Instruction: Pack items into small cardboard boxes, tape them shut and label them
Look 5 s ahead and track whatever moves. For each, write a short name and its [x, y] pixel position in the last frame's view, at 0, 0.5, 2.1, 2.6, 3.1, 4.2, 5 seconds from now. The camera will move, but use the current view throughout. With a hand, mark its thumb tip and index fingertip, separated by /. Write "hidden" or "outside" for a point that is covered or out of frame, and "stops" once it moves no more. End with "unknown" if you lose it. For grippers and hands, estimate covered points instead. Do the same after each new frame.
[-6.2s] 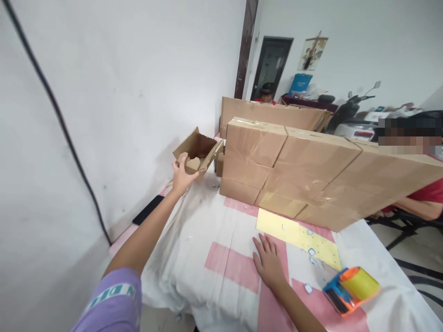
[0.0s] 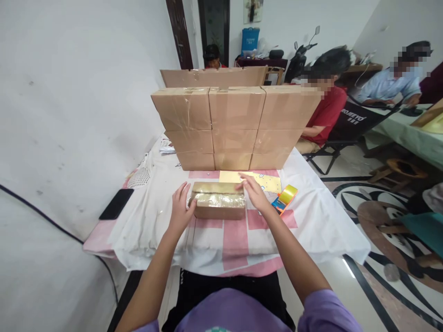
orange and blue tape dispenser with yellow roll: [284, 199] [284, 199] [290, 207] [306, 236] [327, 275] [279, 206] [279, 206]
strip of clear tape: hidden hidden [271, 237] hidden hidden [226, 235] [223, 232]
left hand: [195, 198]/[193, 186] [225, 206]/[220, 194] [266, 249]/[265, 258] [273, 261]/[268, 272] [250, 263]/[247, 274] [224, 242]/[226, 240] [217, 241]/[219, 240]
right hand: [243, 181]/[239, 174] [292, 197]/[300, 197] [311, 202]/[289, 202] unknown

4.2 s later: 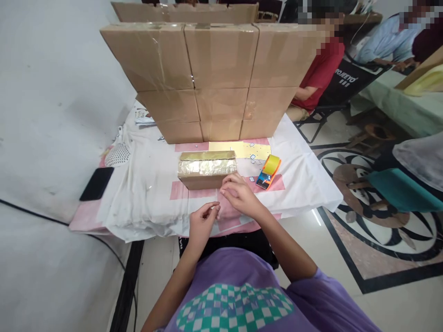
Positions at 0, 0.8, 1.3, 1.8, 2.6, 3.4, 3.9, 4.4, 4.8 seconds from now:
strip of clear tape: [219, 200] [217, 197] [221, 179] [208, 162] [211, 162] hidden hidden hidden hidden
small blue-edged white label: hidden hidden hidden hidden hidden hidden hidden [253, 158] [258, 148]
left hand: [219, 206]/[220, 205] [211, 206]/[213, 206] [211, 191]/[213, 192] [203, 173]/[203, 166] [206, 175]/[207, 172] [210, 178]/[205, 175] stops
right hand: [222, 191]/[221, 195] [225, 187]/[224, 191] [227, 169]/[227, 174] [211, 151]/[211, 154] [212, 156]/[223, 143] [248, 145]/[249, 142] unknown

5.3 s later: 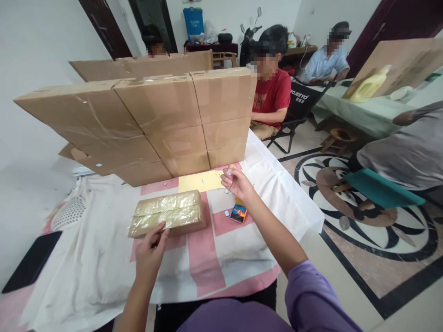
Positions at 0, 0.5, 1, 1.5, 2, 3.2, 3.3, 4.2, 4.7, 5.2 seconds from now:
small blue-edged white label: [227, 173] [235, 189] [227, 210] [229, 219] [232, 218] [235, 215] [239, 213] [248, 234] [239, 232] [236, 248]
left hand: [168, 231]/[164, 224] [168, 231]/[163, 224] [214, 220]/[218, 211] [223, 221]/[225, 220] [225, 222]/[227, 226] [225, 217]/[232, 221] [224, 220]/[229, 226] unknown
right hand: [225, 170]/[232, 174] [229, 187]/[232, 185] [228, 205]/[231, 203] [228, 212]/[231, 208] [236, 213]/[233, 223] [237, 211]/[239, 215] [241, 211]/[242, 213] [247, 232]/[248, 235] [240, 228]/[240, 234] [237, 245]/[238, 251]

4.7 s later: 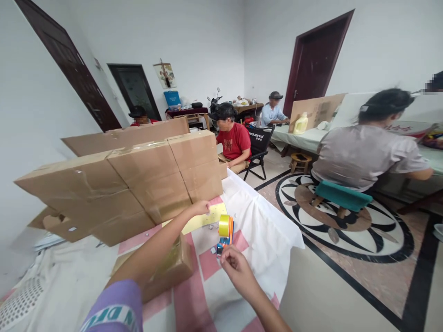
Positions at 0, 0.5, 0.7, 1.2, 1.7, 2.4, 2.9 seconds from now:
small blue-edged white label: [220, 261] [221, 281] [221, 269] [214, 256] [205, 249] [188, 251] [187, 252]
left hand: [211, 212]/[209, 209] [212, 210]/[211, 207] [211, 203]/[210, 201] [214, 259]/[214, 260] [166, 264]/[162, 260] [123, 272]/[110, 269] [126, 272]/[108, 271]
right hand: [220, 257]/[222, 264] [221, 278]/[224, 285] [222, 266]/[224, 274] [216, 252]/[217, 257] [204, 249]/[204, 254] [189, 254]/[185, 254] [189, 270]/[184, 257]

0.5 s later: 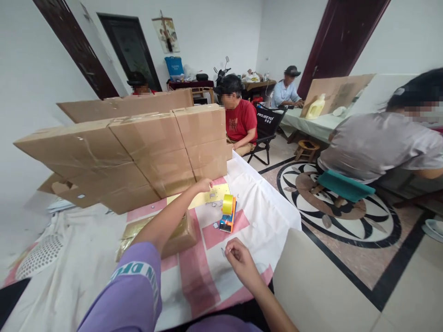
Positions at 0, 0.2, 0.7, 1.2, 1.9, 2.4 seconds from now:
small blue-edged white label: [224, 252] [226, 242] [220, 231] [210, 224] [193, 224] [192, 224]
left hand: [216, 189]/[215, 187] [216, 183]/[215, 181] [220, 234]/[220, 234] [174, 234]/[170, 229] [134, 237]/[121, 233] [136, 236]/[120, 234]
right hand: [224, 249]/[226, 255] [227, 240]/[228, 246] [223, 227]/[222, 232] [210, 224]/[209, 228] [194, 226]/[190, 227] [194, 240]/[189, 229]

